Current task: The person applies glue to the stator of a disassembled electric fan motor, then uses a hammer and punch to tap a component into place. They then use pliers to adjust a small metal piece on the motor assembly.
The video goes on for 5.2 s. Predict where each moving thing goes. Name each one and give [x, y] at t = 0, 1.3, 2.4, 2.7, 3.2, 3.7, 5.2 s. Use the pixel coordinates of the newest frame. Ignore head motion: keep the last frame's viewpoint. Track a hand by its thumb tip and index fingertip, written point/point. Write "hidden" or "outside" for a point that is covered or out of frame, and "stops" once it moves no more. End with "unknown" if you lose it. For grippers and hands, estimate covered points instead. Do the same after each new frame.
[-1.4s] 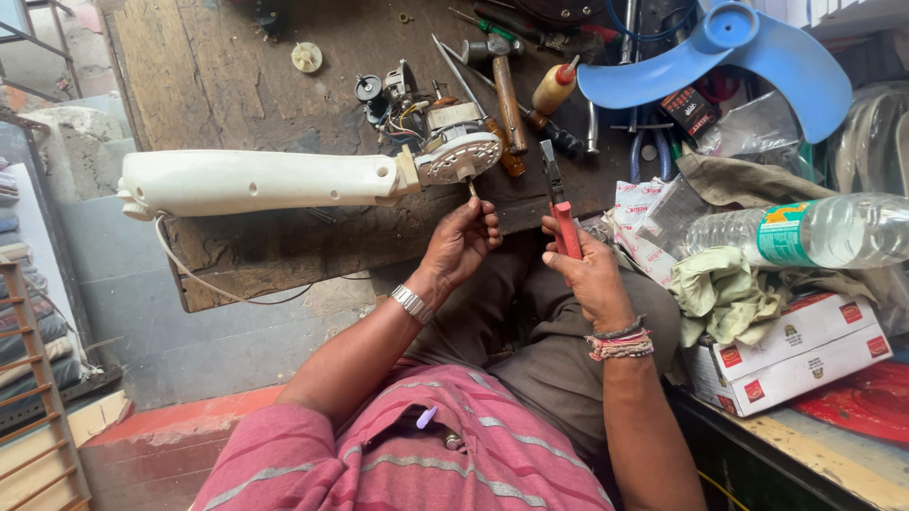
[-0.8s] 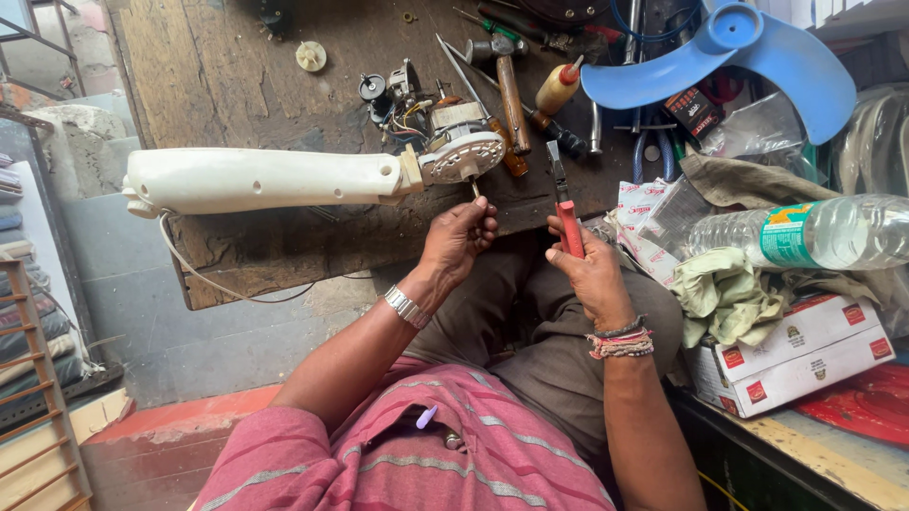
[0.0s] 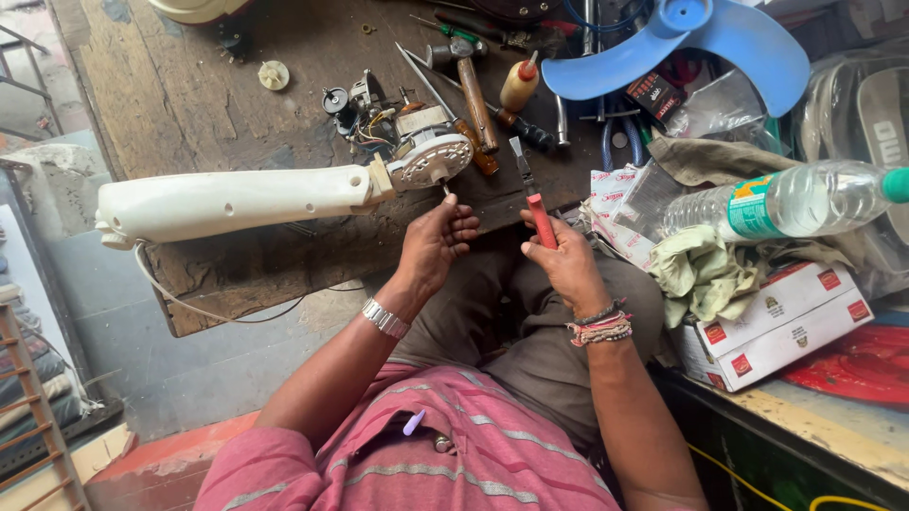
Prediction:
red-handled pliers: [534, 199] [537, 182] [557, 192] [561, 192] [566, 186] [578, 185] [576, 184]
small green-handled screwdriver: [452, 31] [452, 31] [452, 31] [452, 31] [452, 31] [452, 31] [407, 95]
olive-brown cloth: [717, 160] [717, 160] [827, 221] [858, 240] [731, 166] stops
left hand: [449, 197]/[467, 211] [863, 335]/[894, 303] [809, 258]/[803, 256] [825, 262]/[827, 255] [824, 393]/[792, 358] [456, 30]/[472, 32] [416, 109]/[407, 106]
right hand: [524, 247]/[526, 213] [525, 233]/[526, 203] [534, 230]/[535, 208] [538, 232]/[538, 210] [542, 225]/[542, 206] [553, 220]/[551, 202] [551, 223]/[550, 206]

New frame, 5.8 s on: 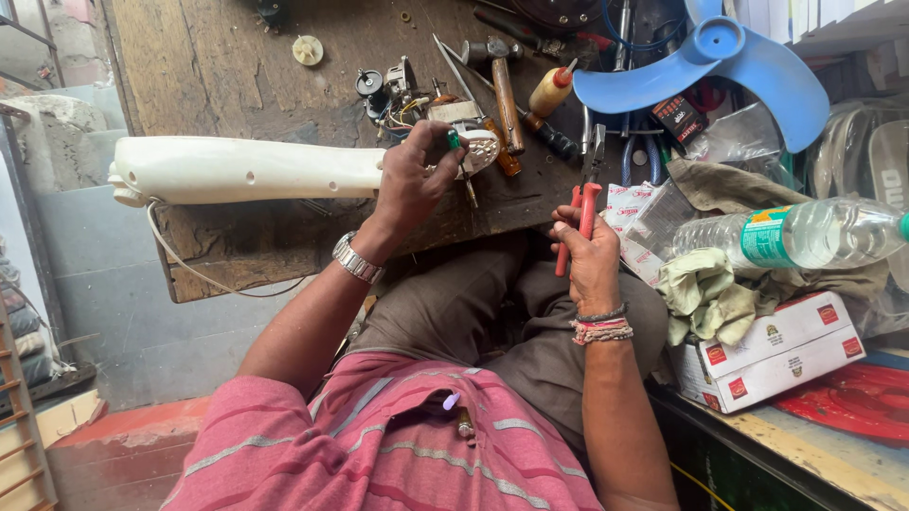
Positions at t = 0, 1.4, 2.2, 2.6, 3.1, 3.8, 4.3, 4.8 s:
red-handled pliers: [588, 192] [545, 194] [575, 192] [565, 195] [504, 181] [501, 172] [524, 167] [553, 213]
small green-handled screwdriver: [454, 141] [480, 162] [454, 143] [458, 148] [460, 150] [463, 152] [462, 148] [434, 139]
left hand: [459, 150]/[451, 136] [483, 176]/[485, 152] [458, 155]/[458, 135] [465, 163]/[463, 141] [469, 171]/[471, 145] [464, 164]/[464, 135] [465, 160]/[464, 133] [448, 149]/[444, 135]
right hand: [560, 224]/[562, 209] [548, 224]/[578, 163] [549, 232]/[588, 187] [541, 237]/[579, 192] [530, 230]/[527, 160] [524, 214]/[525, 151] [528, 218]/[551, 149] [533, 250]/[562, 207]

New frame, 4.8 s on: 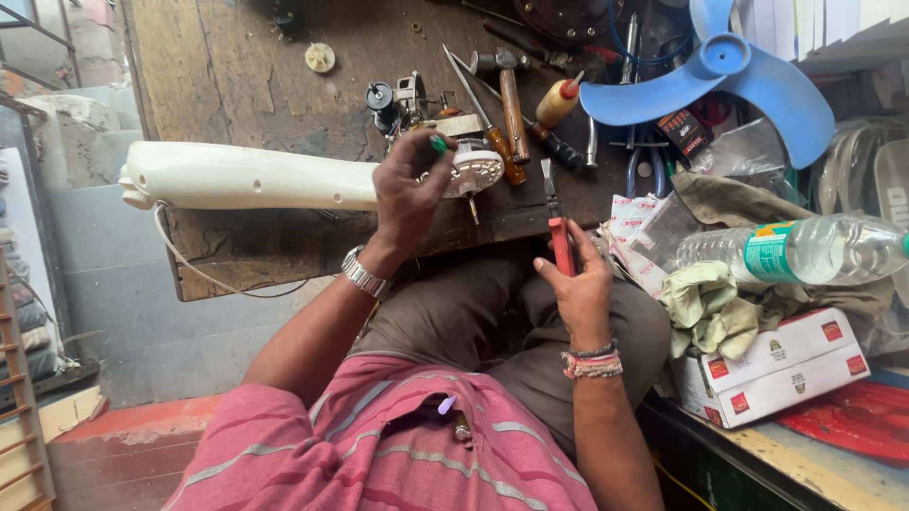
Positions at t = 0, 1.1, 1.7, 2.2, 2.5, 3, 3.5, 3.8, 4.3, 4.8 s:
red-handled pliers: [557, 221] [515, 196] [538, 184] [577, 220] [559, 233] [542, 284] [535, 280] [572, 219] [593, 139] [593, 133]
small green-handled screwdriver: [440, 146] [463, 173] [479, 160] [474, 167] [459, 242] [549, 230] [659, 214] [739, 202] stops
left hand: [454, 156]/[450, 143] [477, 176]/[467, 157] [480, 177]/[470, 160] [456, 174]/[457, 152] [433, 243]/[435, 234] [616, 248]/[628, 244] [648, 215]/[673, 200] [503, 253]/[515, 239] [468, 240]/[456, 244] [464, 228]/[443, 237]
right hand: [536, 258]/[567, 216] [539, 239]/[536, 178] [541, 236]/[561, 182] [549, 258]/[577, 226] [543, 257]/[556, 241] [556, 249]/[547, 245] [541, 242]/[535, 247] [556, 235]/[556, 223] [575, 181]/[600, 156] [564, 180]/[576, 162]

